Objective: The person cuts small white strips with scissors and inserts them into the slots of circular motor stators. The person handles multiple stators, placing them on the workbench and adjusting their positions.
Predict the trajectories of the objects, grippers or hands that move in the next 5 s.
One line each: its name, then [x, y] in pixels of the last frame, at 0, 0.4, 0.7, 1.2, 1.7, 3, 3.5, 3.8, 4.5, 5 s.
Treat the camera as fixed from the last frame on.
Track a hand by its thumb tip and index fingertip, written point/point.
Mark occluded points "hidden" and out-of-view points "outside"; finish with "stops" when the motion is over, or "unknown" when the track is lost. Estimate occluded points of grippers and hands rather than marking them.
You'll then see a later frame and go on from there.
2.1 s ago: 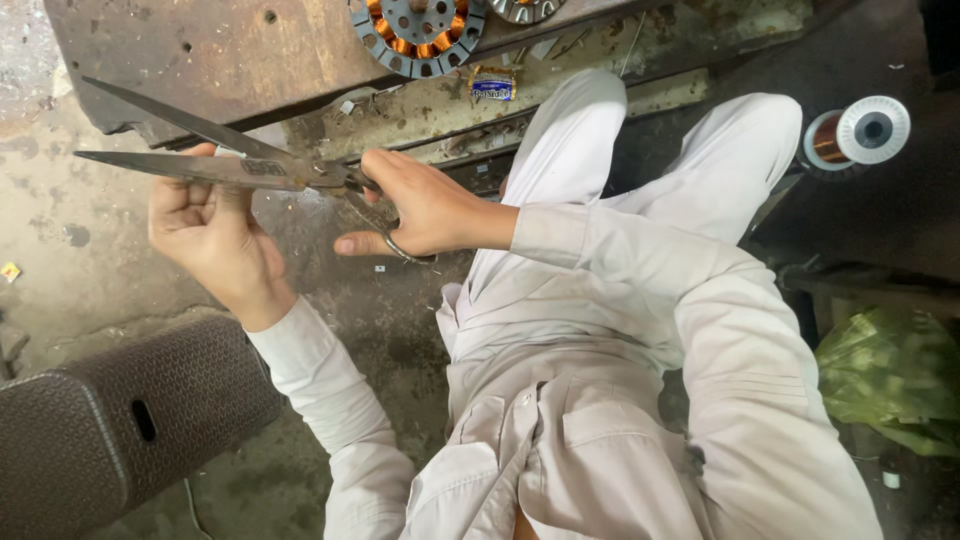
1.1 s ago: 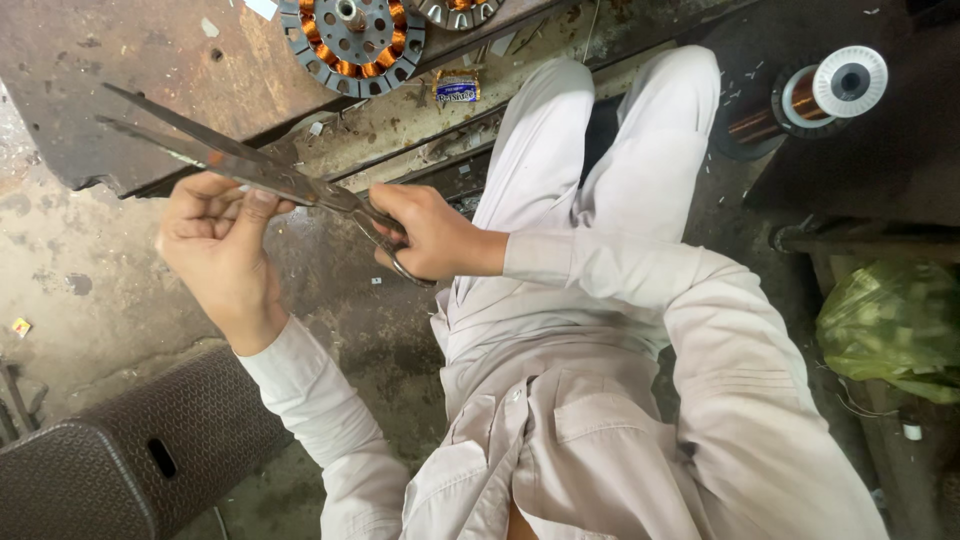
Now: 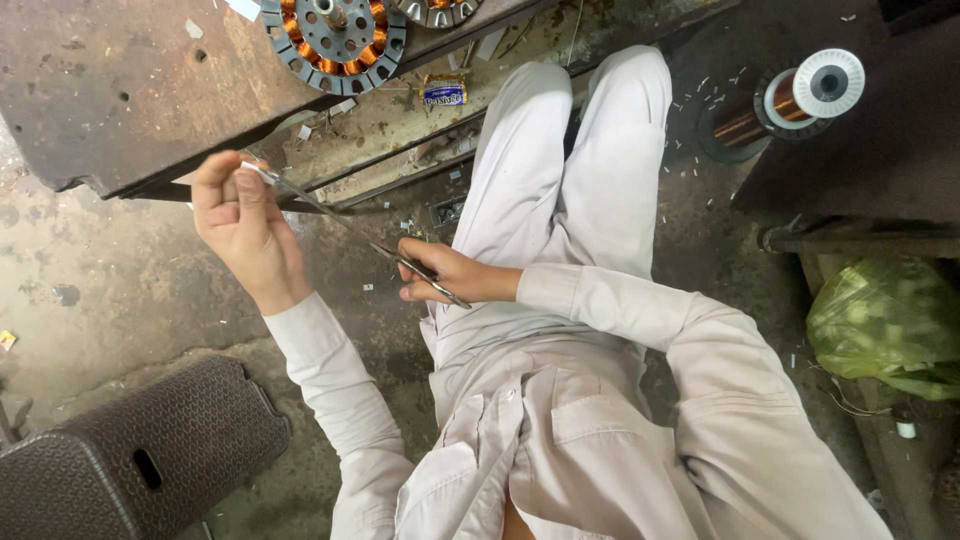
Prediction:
large metal scissors: [372, 243] [370, 210] [375, 205] [366, 209] [363, 207] [361, 226] [349, 207] [347, 207] [335, 214] [338, 208]
small white paper strip: [258, 172] [307, 161] [317, 159] [312, 159] hidden [281, 163] [282, 159] [281, 162] [266, 175] [283, 177]
left hand: [249, 176]/[233, 159] [300, 162]/[272, 135] [316, 157]/[281, 131] [312, 164]/[292, 155] [318, 172]/[299, 164] [281, 176]/[262, 168] [289, 161]/[263, 150] [282, 165]/[257, 152] [267, 182]/[243, 183] [271, 183]/[250, 181]
right hand: [403, 298]/[412, 279] [402, 281]/[412, 266] [419, 281]/[425, 269] [419, 289]/[424, 268] [414, 295]/[418, 273] [392, 301]/[407, 284] [414, 286]/[415, 271] [410, 282]/[415, 268] [414, 285]/[418, 265] [406, 283]/[414, 270]

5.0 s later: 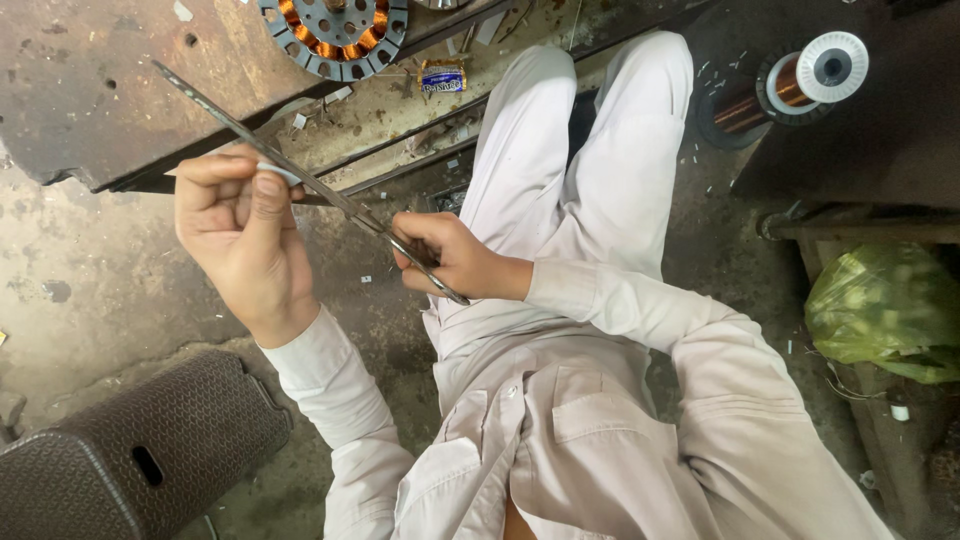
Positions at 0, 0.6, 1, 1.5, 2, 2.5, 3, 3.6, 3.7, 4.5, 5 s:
large metal scissors: [336, 201] [364, 185] [343, 297] [368, 278] [358, 237] [354, 224] [347, 229] [355, 211] [358, 209] [522, 254] [530, 268]
small white paper strip: [278, 171] [240, 190] [218, 166] [175, 177] [241, 169] [265, 168] [259, 170] [300, 158] [308, 157] [310, 188] [432, 174]
left hand: [265, 177]/[244, 174] [257, 188]/[226, 176] [225, 166]/[195, 153] [191, 177]/[192, 183] [232, 167]/[216, 170] [260, 170]/[232, 162] [249, 168]/[225, 164] [297, 158]/[267, 146] [301, 158]/[274, 144] [311, 193]/[279, 170] [422, 190]/[410, 175]
right hand: [405, 276]/[414, 264] [409, 272]/[410, 248] [424, 359]/[444, 329] [415, 348]/[427, 324] [401, 304]/[426, 285] [409, 303]/[439, 282] [406, 298]/[443, 282] [411, 306]/[426, 283] [413, 300]/[428, 281] [579, 272]/[575, 254] [452, 186]/[443, 167]

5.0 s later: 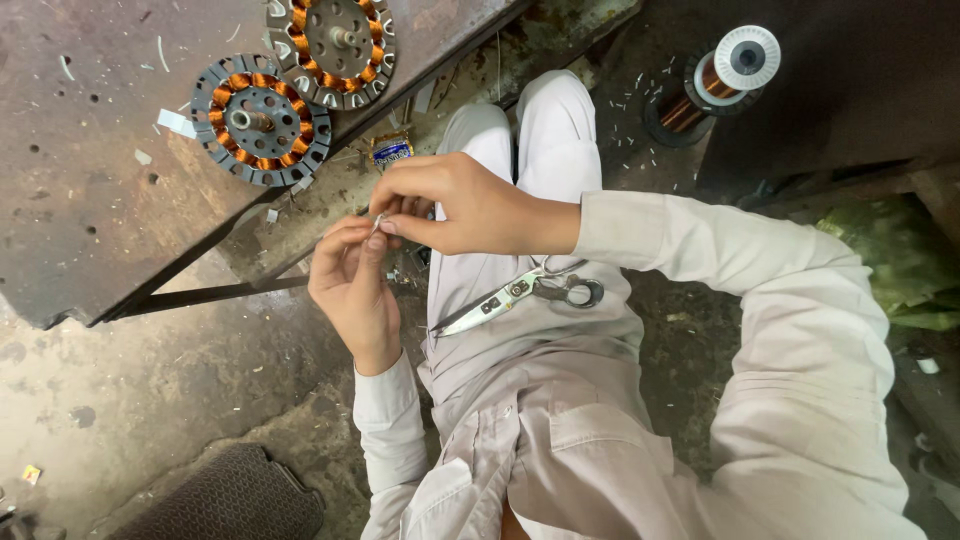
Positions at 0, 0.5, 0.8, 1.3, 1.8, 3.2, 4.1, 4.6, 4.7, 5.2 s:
small white paper strip: [378, 224] [326, 226] [331, 234] [324, 225] [347, 179] hidden hidden hidden hidden hidden
round stator with copper coils and white slot inserts: [333, 40] [333, 40] [333, 40] [333, 40] [333, 40] outside outside outside outside outside
left hand: [377, 240]/[363, 231] [323, 243]/[308, 232] [333, 243]/[322, 232] [323, 237]/[316, 241] [335, 187]/[308, 192] outside outside outside outside outside
right hand: [394, 229]/[382, 214] [341, 225]/[320, 212] [342, 237]/[354, 226] [330, 220]/[322, 217] [363, 197]/[335, 168] outside outside outside outside outside

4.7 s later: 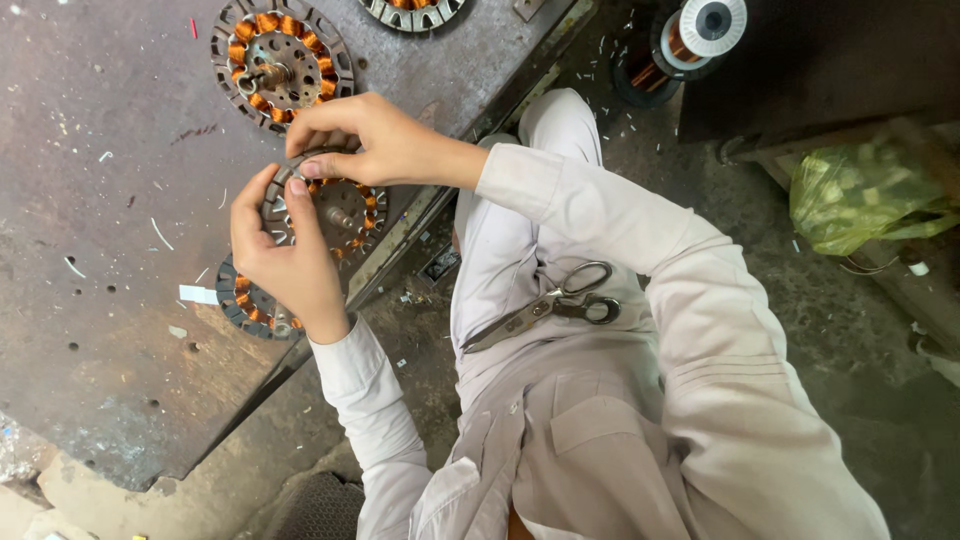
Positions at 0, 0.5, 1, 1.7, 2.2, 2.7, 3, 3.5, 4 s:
large metal scissors: [538, 309] [538, 309] [538, 309] [528, 306] [531, 308] [538, 290] [545, 290] [553, 298] [546, 289]
small white paper strip: [198, 294] [198, 294] [198, 294] [198, 294] [198, 294] [198, 294] [198, 294] [198, 294] [217, 304]
round stator with copper coils and white slot inserts: [329, 210] [331, 209] [330, 215] [315, 238] stops
left hand: [289, 178]/[269, 167] [296, 181]/[278, 169] [291, 194]/[278, 184] [343, 274]/[306, 259] outside outside outside [195, 330]/[165, 324] [220, 310]/[194, 304]
right hand: [305, 174]/[294, 152] [309, 179]/[301, 152] [306, 188]/[291, 161] [571, 313]/[565, 305] [569, 308]/[541, 293] [569, 302]/[547, 287] [583, 297]/[563, 283] [615, 306]/[597, 292] [601, 294]/[583, 282]

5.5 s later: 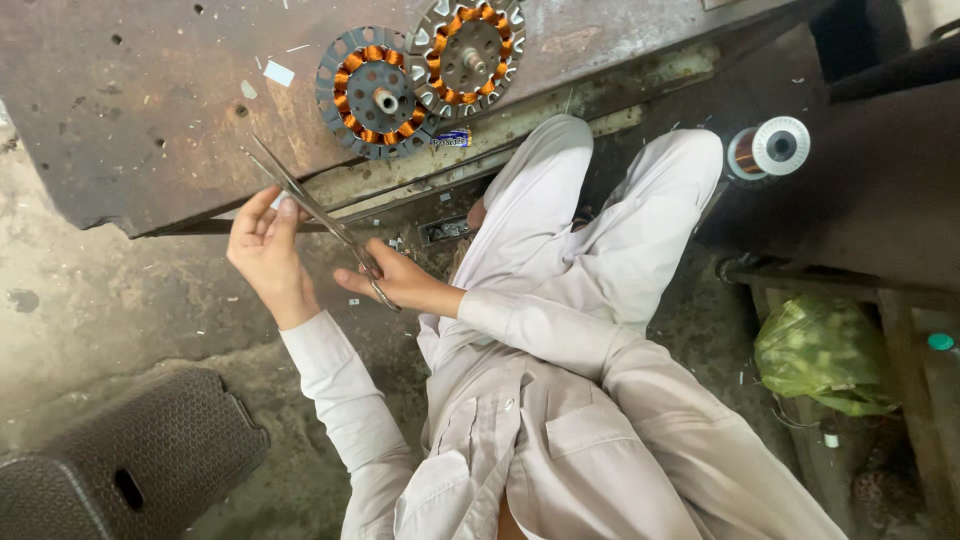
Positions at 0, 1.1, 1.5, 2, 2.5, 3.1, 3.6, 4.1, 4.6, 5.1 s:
large metal scissors: [338, 234] [370, 257] [376, 270] [377, 259] [377, 258] [383, 256] [387, 231] [388, 239] stops
small white paper strip: [281, 201] [306, 232] [280, 261] [235, 257] [257, 207] [306, 174] [358, 189] [358, 202] [354, 209] [359, 216]
left hand: [288, 197]/[274, 184] [310, 232]/[292, 223] [291, 258]/[281, 254] [246, 248]/[240, 245] [262, 200]/[254, 192] [294, 174]/[276, 157] [346, 187]/[334, 169] [347, 201]/[335, 186] [342, 205]/[327, 192] [341, 212]/[328, 199]
right hand: [339, 279]/[368, 269] [390, 281]/[415, 269] [390, 300]/[422, 295] [386, 300]/[420, 302] [385, 313]/[410, 306] [397, 311]/[417, 310] [394, 308]/[408, 295] [394, 304]/[407, 290] [398, 303]/[441, 296] [405, 308]/[446, 298]

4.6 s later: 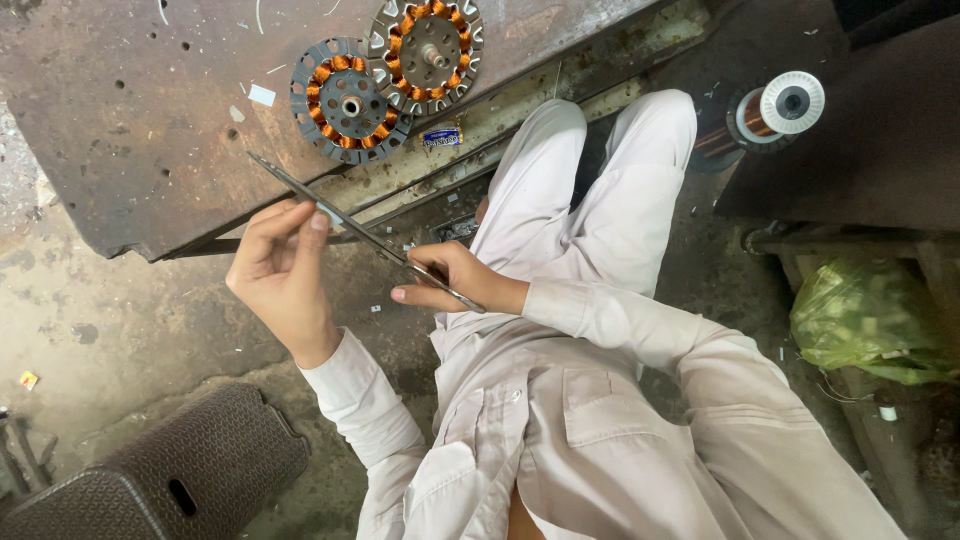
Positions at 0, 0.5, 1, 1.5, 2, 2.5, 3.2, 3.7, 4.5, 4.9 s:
large metal scissors: [378, 245] [380, 246] [375, 231] [399, 193] [387, 191] [373, 210] [366, 170] [350, 169] [392, 165] [368, 186]
small white paper strip: [329, 218] [334, 223] hidden hidden hidden [314, 148] hidden hidden [266, 143] hidden
left hand: [321, 217]/[305, 207] [322, 223]/[307, 214] [299, 211]/[275, 202] [315, 149]/[301, 138] [316, 136]/[299, 120] [307, 149]/[291, 133] [297, 144]/[282, 138] [279, 150]/[258, 160] [287, 139]/[252, 139] [260, 129]/[237, 132]
right hand: [396, 300]/[436, 288] [402, 304]/[440, 289] [405, 282]/[448, 260] [417, 253]/[461, 239] [397, 260]/[433, 245] [372, 271]/[410, 266] [387, 227]/[444, 205] [401, 210]/[441, 199] [399, 233]/[436, 229] [385, 252]/[425, 241]

